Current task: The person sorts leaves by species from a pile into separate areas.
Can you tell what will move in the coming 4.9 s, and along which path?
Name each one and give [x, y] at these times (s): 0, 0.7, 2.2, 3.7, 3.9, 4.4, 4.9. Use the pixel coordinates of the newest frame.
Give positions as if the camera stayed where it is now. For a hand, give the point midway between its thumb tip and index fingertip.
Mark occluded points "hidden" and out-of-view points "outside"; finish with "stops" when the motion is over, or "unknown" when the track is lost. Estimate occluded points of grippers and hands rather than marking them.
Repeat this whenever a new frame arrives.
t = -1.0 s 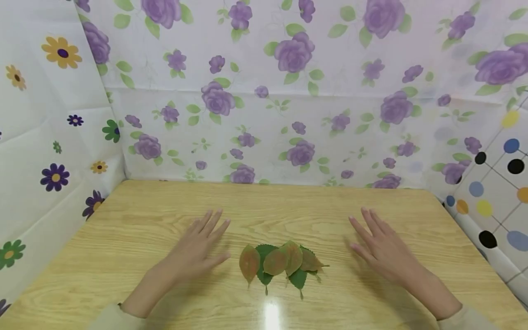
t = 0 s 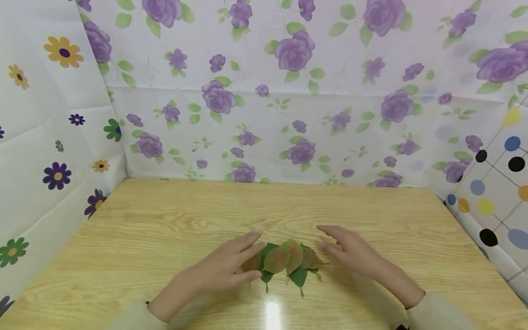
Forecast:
orange-green leaf: [310, 260] [310, 260] [311, 262] [337, 217] [349, 218] [380, 220] [396, 224]
left hand: [261, 255] [286, 274] [289, 282] [291, 277] [290, 277] unknown
right hand: [314, 234] [294, 235] [300, 251] [336, 206] [348, 207] [378, 209] [394, 215]

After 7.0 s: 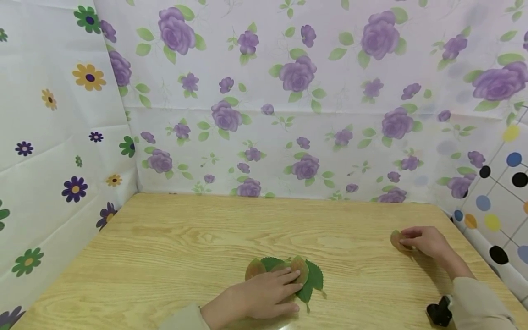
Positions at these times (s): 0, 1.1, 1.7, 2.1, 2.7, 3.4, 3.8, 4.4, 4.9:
orange-green leaf: [300, 270] [300, 271] [299, 274] [299, 270] [301, 258] [313, 247] [330, 240] [357, 234] [362, 225]
left hand: [296, 291] [292, 268] [294, 258] [292, 256] [293, 244] [305, 233] [325, 225] [349, 222] [350, 217]

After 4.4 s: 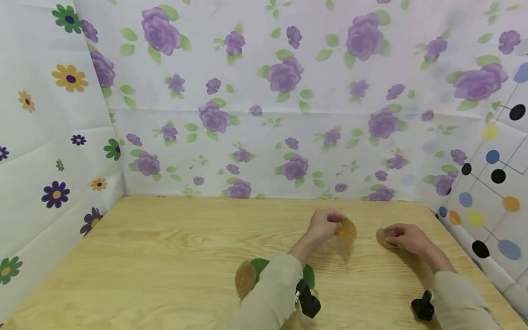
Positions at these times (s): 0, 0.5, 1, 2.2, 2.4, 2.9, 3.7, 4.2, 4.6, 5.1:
orange-green leaf: [346, 233] [351, 224] [366, 233] stops
left hand: [338, 222] [339, 216] [354, 225] [344, 211] [340, 209] [296, 229] [245, 279] [243, 287] [243, 291] [244, 292]
right hand: [378, 231] [378, 232] [378, 231] [377, 230] [376, 231] [377, 231] [383, 222] [341, 222] [293, 250] [276, 263]

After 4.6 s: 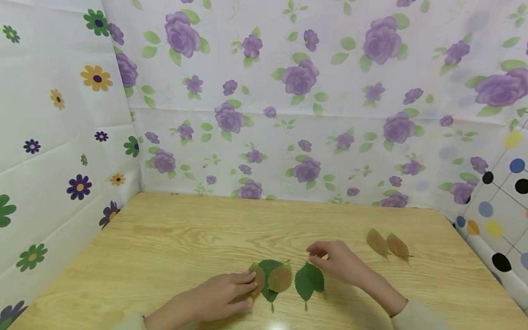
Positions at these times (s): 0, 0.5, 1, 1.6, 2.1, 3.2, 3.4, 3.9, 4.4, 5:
orange-green leaf: [280, 279] [280, 279] [278, 279] [277, 283] [280, 276] [307, 245] [316, 239] [334, 239] [349, 237] [356, 241]
right hand: [303, 252] [286, 264] [281, 274] [281, 275] [283, 266] [306, 234] [316, 229] [333, 226] [348, 226] [354, 230]

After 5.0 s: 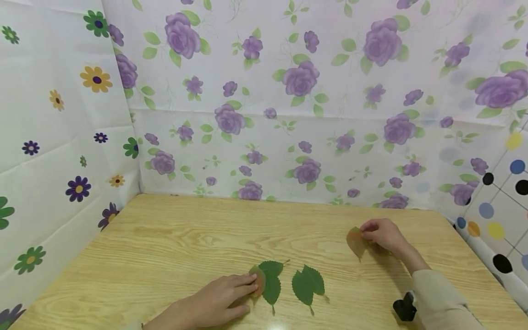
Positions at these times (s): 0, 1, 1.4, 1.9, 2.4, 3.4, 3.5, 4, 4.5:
orange-green leaf: [259, 281] [258, 281] [258, 284] [256, 285] [255, 284] [266, 274] [271, 271] [292, 256] [311, 243]
left hand: [253, 293] [253, 284] [252, 291] [249, 288] [249, 276] [260, 264] [264, 260] [285, 248] [303, 235]

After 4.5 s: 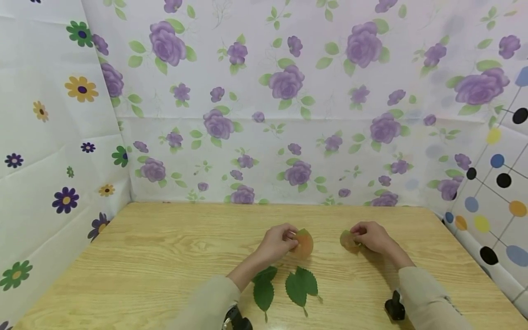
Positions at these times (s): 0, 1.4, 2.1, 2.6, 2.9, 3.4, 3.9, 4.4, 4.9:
orange-green leaf: [303, 244] [331, 236] stops
left hand: [295, 236] [319, 228] [318, 233] [321, 231] [315, 236] [305, 249] [279, 259] [265, 262] [263, 268]
right hand: [347, 234] [346, 233] [346, 233] [347, 233] [346, 233] [347, 231] [334, 226] [300, 273] [287, 294]

